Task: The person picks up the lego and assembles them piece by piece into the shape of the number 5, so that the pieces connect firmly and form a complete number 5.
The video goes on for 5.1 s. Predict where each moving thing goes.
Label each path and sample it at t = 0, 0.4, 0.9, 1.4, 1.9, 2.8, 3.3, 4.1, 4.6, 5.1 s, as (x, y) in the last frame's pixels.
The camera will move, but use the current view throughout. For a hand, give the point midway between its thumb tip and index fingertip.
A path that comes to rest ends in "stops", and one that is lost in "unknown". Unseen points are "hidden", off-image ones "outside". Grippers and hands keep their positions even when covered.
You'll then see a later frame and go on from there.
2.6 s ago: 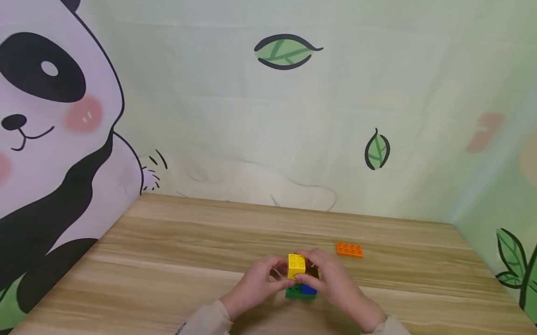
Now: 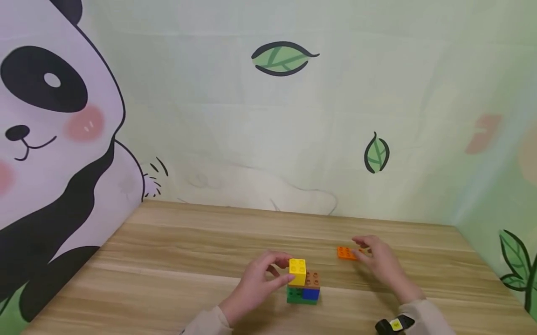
orange flat lego plate: (349, 253) (349, 252) (350, 252) (350, 251) (353, 239) (343, 240) (326, 250) (309, 257) (307, 262) (305, 264)
right hand: (343, 238) (340, 241) (340, 248) (342, 247) (344, 235) (333, 235) (317, 245) (302, 252) (298, 256) (298, 258)

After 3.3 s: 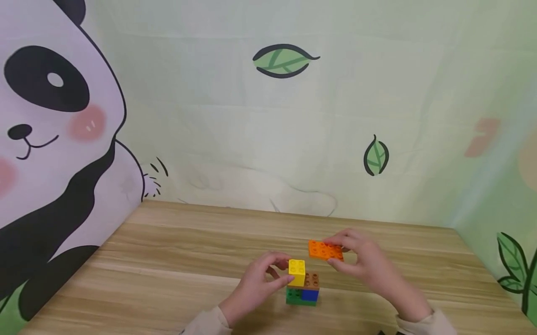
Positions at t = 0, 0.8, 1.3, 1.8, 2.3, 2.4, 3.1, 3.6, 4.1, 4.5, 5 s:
orange flat lego plate: (326, 250) (309, 258) (307, 262) stops
right hand: (316, 246) (301, 252) (298, 256) stops

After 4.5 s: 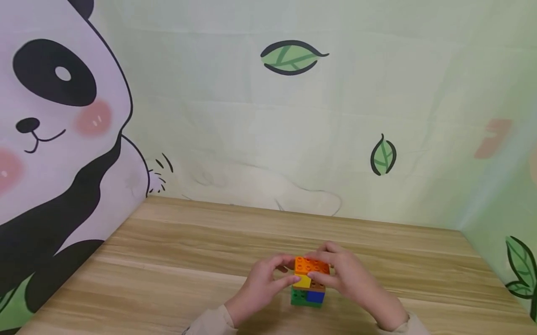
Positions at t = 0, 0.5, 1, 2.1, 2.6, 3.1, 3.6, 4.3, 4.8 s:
right hand: (300, 259) (300, 259) (300, 259) (301, 259) (305, 259) (317, 254) (326, 265) (320, 278) (316, 281)

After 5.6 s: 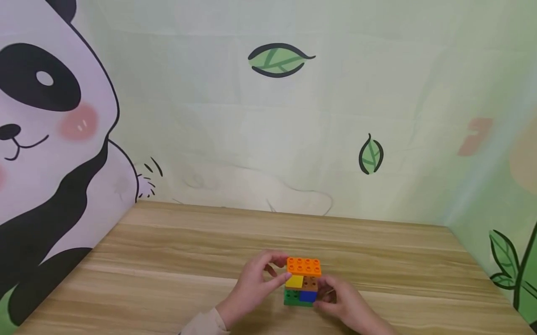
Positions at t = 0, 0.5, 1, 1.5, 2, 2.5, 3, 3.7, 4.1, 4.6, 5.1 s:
orange flat lego plate: (305, 266) (304, 266) (302, 263) (299, 261) (295, 258) (297, 257) (298, 254) (296, 256) (296, 257) stops
left hand: (286, 257) (286, 257) (285, 255) (282, 253) (279, 250) (281, 248) (282, 246) (282, 247) (281, 249) (280, 252) (280, 255)

